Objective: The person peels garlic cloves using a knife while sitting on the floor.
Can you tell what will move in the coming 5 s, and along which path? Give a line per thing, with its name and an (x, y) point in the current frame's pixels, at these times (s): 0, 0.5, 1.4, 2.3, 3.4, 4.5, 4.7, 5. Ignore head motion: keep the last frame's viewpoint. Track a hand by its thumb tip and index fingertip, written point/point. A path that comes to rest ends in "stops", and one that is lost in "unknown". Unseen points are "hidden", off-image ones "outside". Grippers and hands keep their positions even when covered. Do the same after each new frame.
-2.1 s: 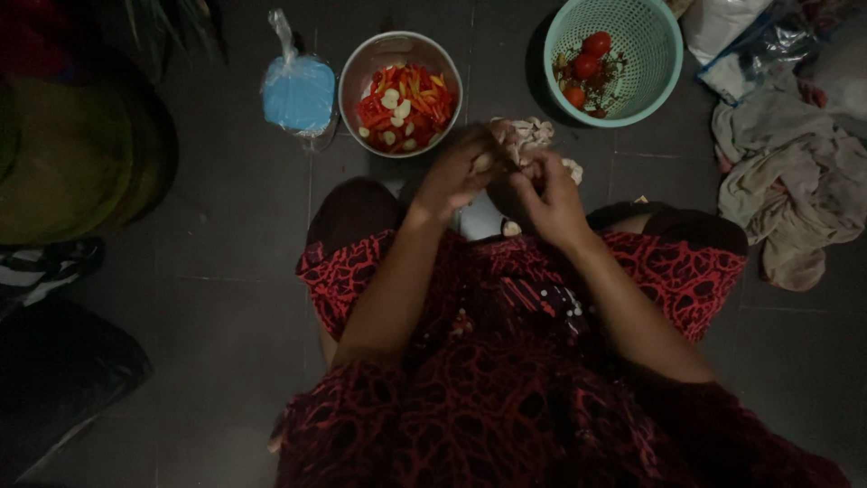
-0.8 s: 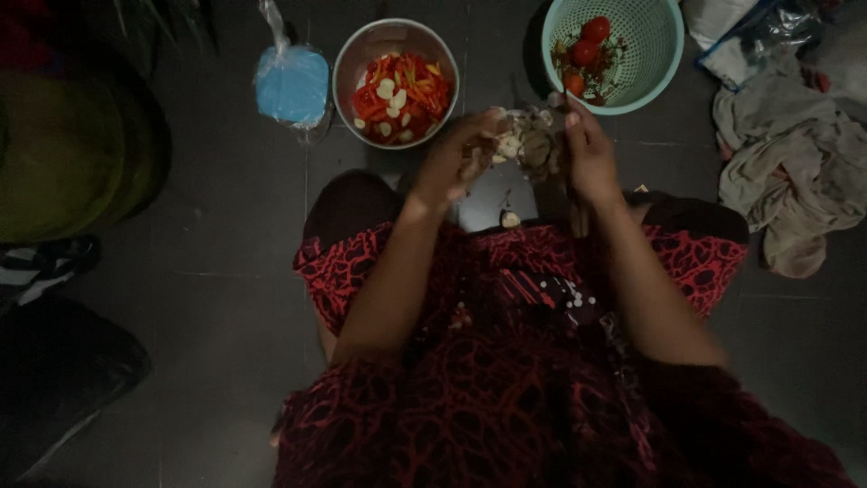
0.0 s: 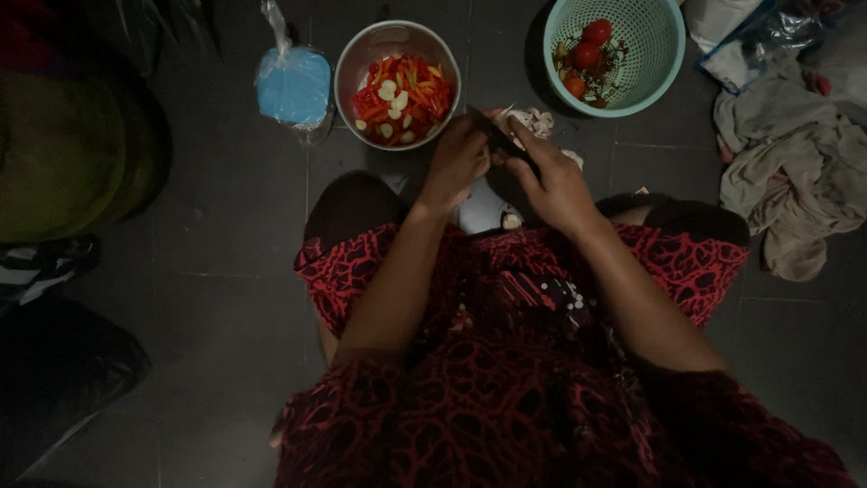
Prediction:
kitchen knife: (507, 142) (515, 145) (544, 170) (546, 139) (517, 147) (509, 156) (508, 155) (506, 148)
handful of garlic cloves: (486, 149) (490, 154) (512, 142) (508, 144) (495, 155) (489, 162) stops
left hand: (487, 132)/(501, 127) (497, 127)/(509, 134) (513, 143)/(516, 130) (507, 134)/(527, 137) (493, 157)/(507, 146) (495, 144)/(504, 147) (494, 148)/(507, 144) (494, 158)/(509, 154)
right hand: (510, 162)/(515, 117) (517, 162)/(520, 123) (537, 143)/(535, 124) (548, 149)/(549, 122) (527, 163)/(519, 140) (513, 180)/(527, 126) (514, 178)/(520, 130) (518, 174)/(521, 132)

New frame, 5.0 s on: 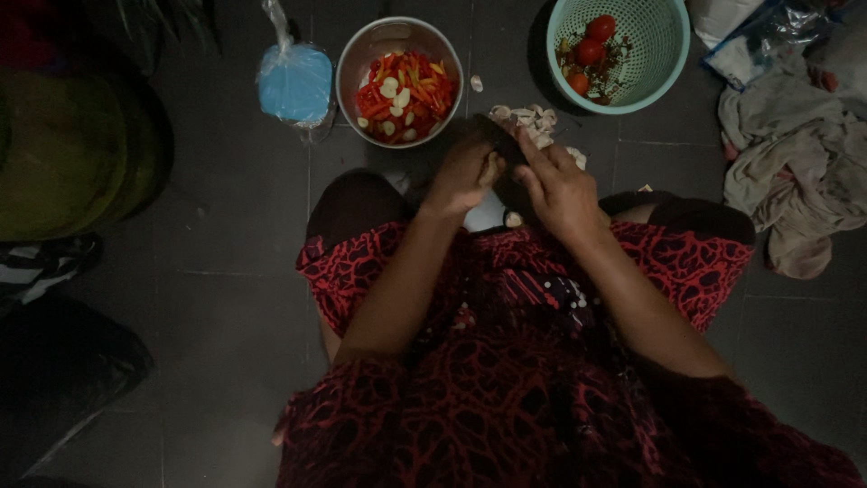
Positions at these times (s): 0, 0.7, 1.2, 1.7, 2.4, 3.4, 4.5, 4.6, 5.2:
kitchen knife: (507, 145) (540, 163) (543, 148) (570, 141) (524, 145) (530, 134) (549, 120) (555, 120) (532, 127)
handful of garlic cloves: (490, 163) (498, 158) (516, 150) (531, 154) (516, 146) (521, 148) (532, 139) (535, 140) (526, 142)
left hand: (495, 155)/(510, 151) (497, 143)/(498, 152) (515, 131)/(515, 108) (520, 138)/(528, 128) (522, 146)/(531, 119) (528, 133)/(536, 134) (538, 146)/(533, 132) (540, 145)/(536, 134) (529, 141)/(538, 138)
right hand: (519, 171)/(522, 128) (539, 141)/(535, 130) (525, 159)/(528, 149) (543, 146)/(535, 146) (530, 165)/(535, 116) (537, 150)/(543, 109) (557, 132)/(550, 133) (563, 127)/(551, 134) (544, 139)/(542, 144)

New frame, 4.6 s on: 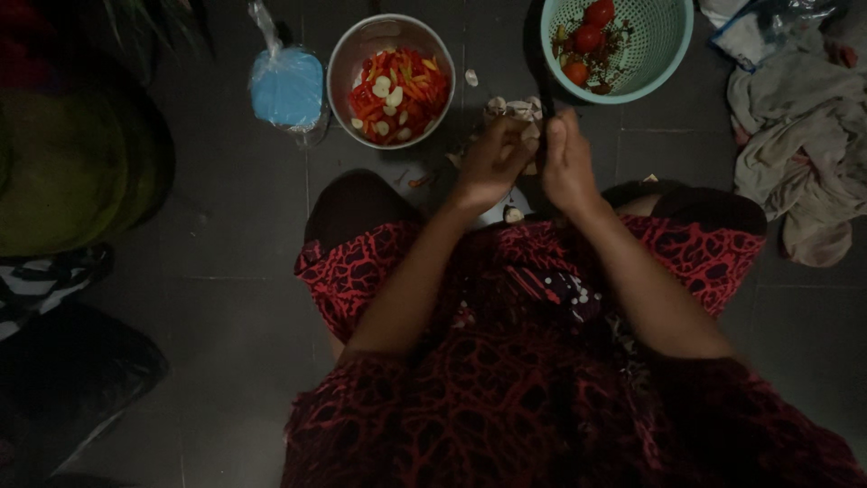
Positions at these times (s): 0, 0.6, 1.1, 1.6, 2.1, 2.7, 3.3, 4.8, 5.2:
kitchen knife: (549, 114) (525, 122) (519, 154) (511, 145) (512, 136) (522, 150) (557, 141) (519, 139) (547, 144)
handful of garlic cloves: (530, 134) (520, 137) (504, 138) (501, 142) (498, 147) (503, 145) (515, 133) (507, 133) (514, 136)
left hand: (534, 140)/(530, 128) (523, 136)/(532, 132) (499, 143)/(517, 114) (496, 146)/(506, 130) (513, 145)/(511, 145) (495, 127)/(516, 114) (513, 129)/(524, 121) (498, 124)/(504, 109) (511, 137)/(518, 120)
right hand: (556, 120)/(546, 128) (538, 134)/(537, 138) (520, 173)/(532, 115) (518, 168)/(526, 112) (521, 159)/(521, 121) (523, 166)/(540, 111) (547, 142)/(551, 111) (529, 157)/(523, 126) (546, 123)/(541, 102)

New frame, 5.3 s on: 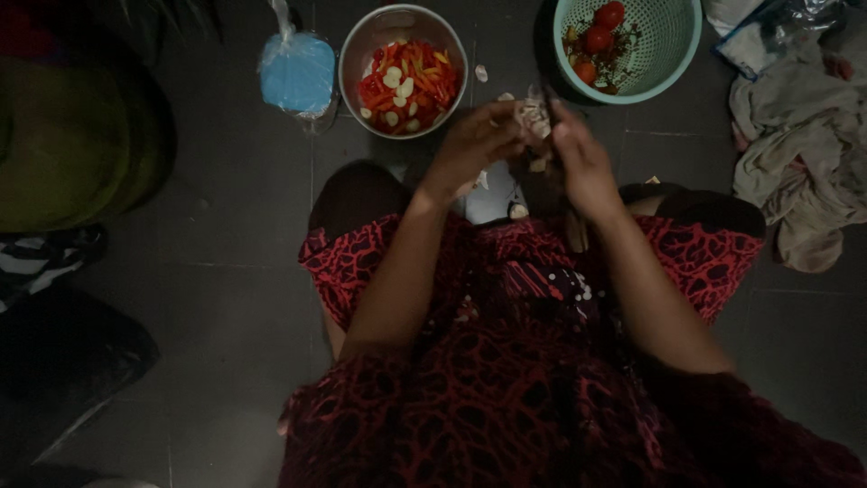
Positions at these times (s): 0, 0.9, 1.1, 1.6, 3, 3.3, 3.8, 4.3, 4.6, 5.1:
kitchen knife: (555, 129) (561, 146) (534, 136) (561, 135) (564, 135) (526, 153) (519, 151) (564, 141) (573, 137) (526, 134)
handful of garlic cloves: (524, 123) (524, 136) (521, 130) (528, 133) (523, 131) (510, 135) (505, 149) (530, 164) (512, 133) (522, 130)
left hand: (516, 130)/(523, 108) (522, 134)/(530, 127) (521, 138)/(522, 123) (523, 132)/(527, 117) (514, 126)/(528, 103) (508, 131)/(526, 106) (500, 128)/(519, 125) (533, 168)/(536, 172) (510, 146)/(517, 114) (520, 141)/(525, 107)
right hand: (558, 126)/(554, 102) (543, 148)/(546, 112) (538, 151)/(534, 121) (560, 127)/(556, 111) (563, 129)/(562, 96) (530, 173)/(550, 119) (529, 171)/(530, 131) (558, 137)/(554, 134) (551, 147)/(549, 145) (542, 148)/(545, 119)

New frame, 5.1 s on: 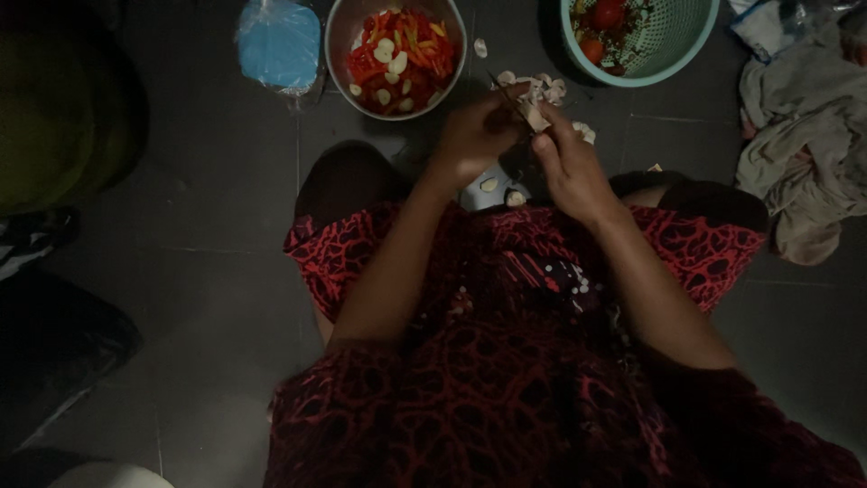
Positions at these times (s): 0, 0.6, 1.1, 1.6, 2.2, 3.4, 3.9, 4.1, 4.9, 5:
kitchen knife: (523, 121) (561, 107) (564, 117) (577, 106) (586, 107) (552, 96) (564, 85) (568, 98) (578, 90) (558, 109)
handful of garlic cloves: (519, 117) (527, 140) (529, 137) (539, 141) (533, 123) (535, 123) (539, 123) (545, 120) (522, 128) (515, 117)
left hand: (516, 128)/(522, 91) (517, 129)/(515, 102) (534, 146)/(540, 130) (517, 123)/(517, 120) (523, 116)/(534, 124) (540, 131)/(525, 127) (545, 125)/(537, 119) (530, 117)/(542, 111) (520, 131)/(527, 113) (508, 116)/(516, 101)
right hand: (539, 136)/(543, 105) (567, 113)/(545, 124) (535, 132)/(540, 128) (554, 124)/(540, 127) (556, 124)/(552, 113) (556, 106)/(535, 124) (568, 95)/(540, 120) (592, 87)/(541, 124) (586, 82)/(564, 99) (559, 112)/(552, 100)

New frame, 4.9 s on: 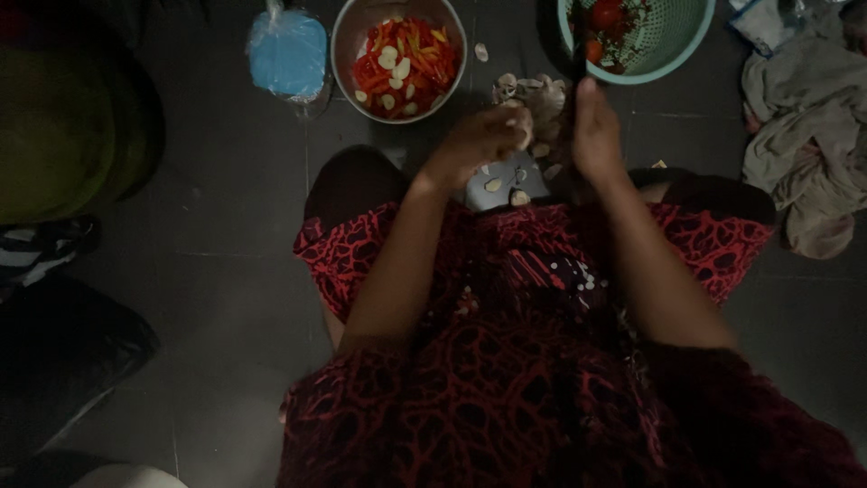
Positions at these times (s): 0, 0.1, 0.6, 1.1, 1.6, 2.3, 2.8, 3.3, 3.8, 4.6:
kitchen knife: (578, 88) (559, 107) (524, 132) (569, 130) (524, 134) (540, 127) (528, 122) (548, 121) (571, 118) (528, 121)
handful of garlic cloves: (523, 127) (516, 117) (506, 126) (518, 122) (506, 125) (510, 120) (512, 126) (523, 118) (530, 111) (510, 122)
left hand: (521, 130)/(528, 113) (509, 116)/(517, 101) (496, 111)/(503, 111) (507, 116)/(522, 101) (493, 113)/(508, 94) (505, 112)/(518, 105) (510, 107)/(520, 105) (520, 122)/(526, 107) (529, 125)/(530, 106) (502, 107)/(518, 109)
right hand: (586, 80)/(566, 98) (559, 111)/(553, 99) (526, 153)/(530, 117) (550, 130)/(556, 99) (523, 154)/(539, 102) (541, 143)/(549, 98) (531, 141)/(536, 105) (544, 134)/(544, 102) (567, 88)/(559, 78) (531, 142)/(537, 105)

